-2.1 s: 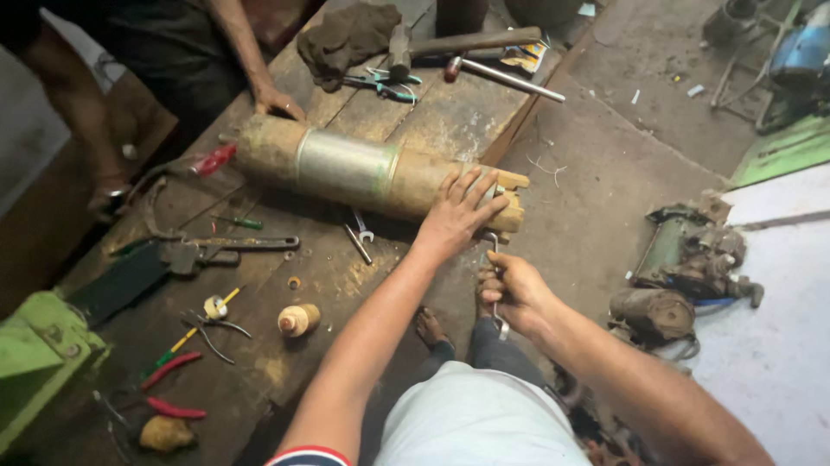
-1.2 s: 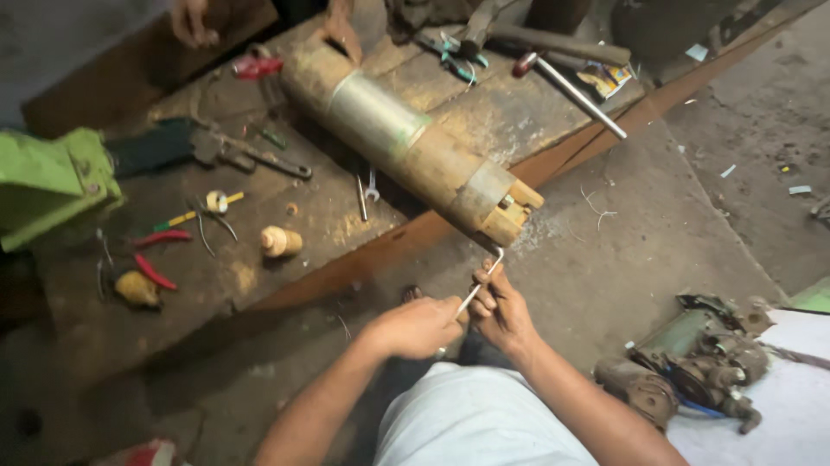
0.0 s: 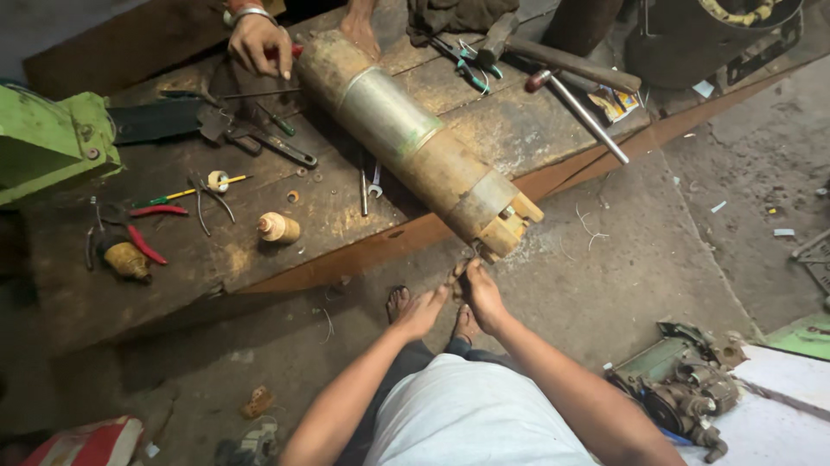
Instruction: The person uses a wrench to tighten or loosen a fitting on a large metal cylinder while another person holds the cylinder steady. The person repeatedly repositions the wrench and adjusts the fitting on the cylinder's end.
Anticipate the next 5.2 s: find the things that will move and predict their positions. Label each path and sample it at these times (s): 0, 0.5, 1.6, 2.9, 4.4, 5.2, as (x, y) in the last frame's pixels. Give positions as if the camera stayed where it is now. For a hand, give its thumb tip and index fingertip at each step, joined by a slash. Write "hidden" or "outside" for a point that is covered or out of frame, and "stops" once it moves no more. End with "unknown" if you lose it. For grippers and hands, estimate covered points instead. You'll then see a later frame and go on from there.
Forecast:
silver offset ring wrench: (455, 278) (445, 296) (454, 286) (449, 282) (456, 301) (448, 278)
left hand: (444, 288)/(441, 289) (446, 313)/(430, 321) (439, 302)/(431, 302) (446, 293)/(451, 291) (443, 324)/(433, 329) (438, 279)/(444, 298)

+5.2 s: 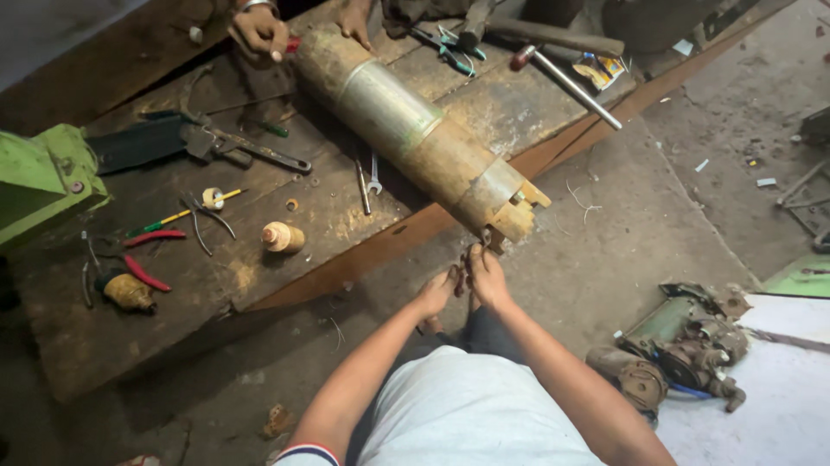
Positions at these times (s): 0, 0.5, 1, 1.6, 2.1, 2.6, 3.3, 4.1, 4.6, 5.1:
silver offset ring wrench: (467, 265) (482, 258) (478, 263) (479, 264) (470, 272) (470, 271) (467, 271) (468, 267) (481, 283) (641, 210)
large tan and steel cylinder: (416, 133) (416, 133) (416, 133) (416, 133) (416, 133) (416, 133) (416, 133) (416, 133) (416, 133) (443, 129)
left hand: (458, 268)/(464, 286) (469, 272)/(475, 288) (465, 277)/(467, 287) (466, 278)/(468, 289) (464, 280)/(469, 279) (463, 280)/(468, 283) (460, 281)/(463, 285) (455, 282)/(455, 297) (452, 288)/(443, 274) (555, 230)/(550, 194)
right hand: (478, 250)/(467, 263) (499, 238)/(483, 257) (488, 249)/(481, 265) (493, 248)/(479, 267) (477, 264)/(476, 279) (478, 261)/(475, 276) (477, 260)/(468, 279) (482, 251)/(470, 273) (476, 287)/(477, 289) (607, 216)/(608, 209)

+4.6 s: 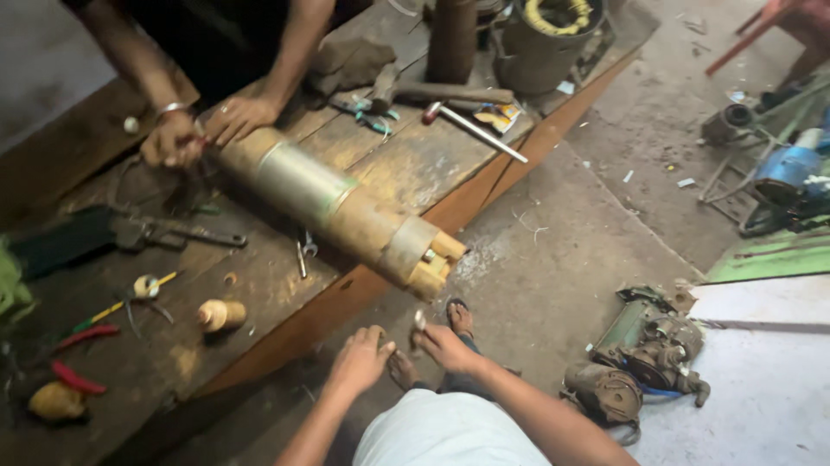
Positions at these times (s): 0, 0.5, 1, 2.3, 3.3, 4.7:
silver offset ring wrench: (419, 331) (537, 234) (491, 191) (486, 229) (500, 219) (490, 211)
left hand: (390, 344)/(381, 331) (457, 273)/(442, 242) (469, 260)/(454, 227) (473, 241)/(458, 228) (473, 248)/(454, 222) (463, 254)/(435, 218)
right hand: (414, 338)/(416, 339) (509, 246)/(510, 239) (485, 231)/(471, 227) (473, 242)/(469, 237) (495, 241)/(489, 238) (480, 239)/(482, 229)

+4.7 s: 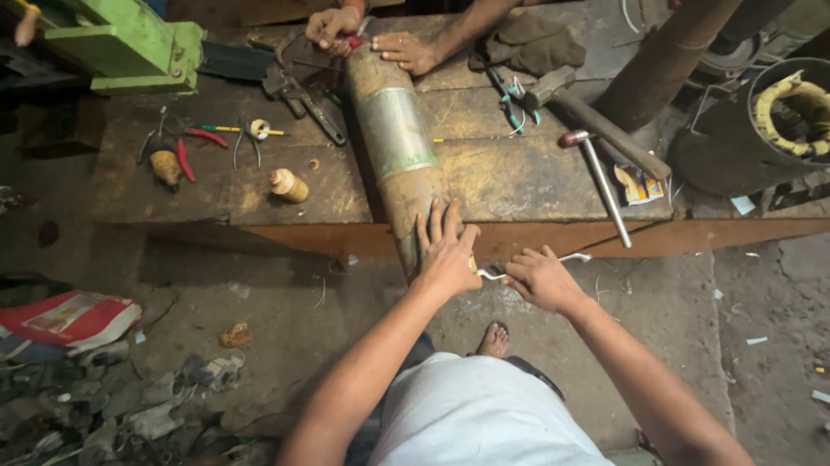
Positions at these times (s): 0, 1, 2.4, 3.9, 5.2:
silver offset ring wrench: (533, 268) (538, 246) (533, 266) (516, 261) (545, 255)
right hand: (502, 282)/(513, 276) (495, 273)/(495, 259) (502, 282)/(506, 274) (488, 272)/(497, 271) (503, 269)/(508, 261)

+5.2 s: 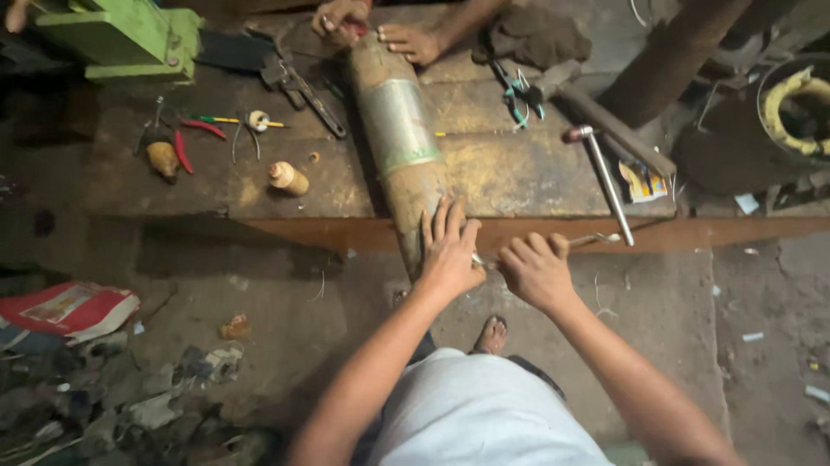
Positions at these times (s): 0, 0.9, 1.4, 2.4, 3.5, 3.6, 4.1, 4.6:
silver offset ring wrench: (543, 251) (535, 240) (504, 263) (506, 253) (515, 266) (534, 263) (536, 241) (514, 247)
left hand: (479, 262)/(474, 221) (463, 284)/(467, 251) (460, 282)/(458, 252) stops
right hand: (501, 265)/(506, 258) (490, 265)/(498, 248) (482, 274)/(486, 262) (484, 266)/(491, 264) (493, 273)/(505, 271) (505, 274)/(520, 268) (503, 257)/(511, 251) (497, 260)/(509, 253)

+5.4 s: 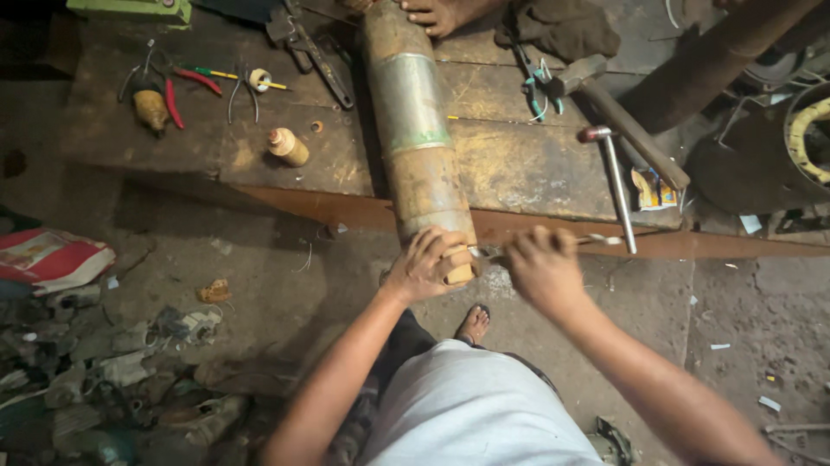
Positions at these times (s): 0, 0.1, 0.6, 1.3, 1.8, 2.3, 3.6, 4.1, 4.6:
silver offset ring wrench: (543, 249) (523, 255) (552, 255) (519, 255) (547, 259) (506, 255) (512, 269) (538, 262) (510, 274)
right hand: (506, 265)/(515, 255) (500, 261)/(512, 257) (509, 265)/(524, 255) (496, 265)/(511, 266) (502, 271)/(517, 263) (492, 257)/(502, 255) (497, 275)/(512, 273) (502, 265)/(518, 258) (484, 284)/(493, 282)

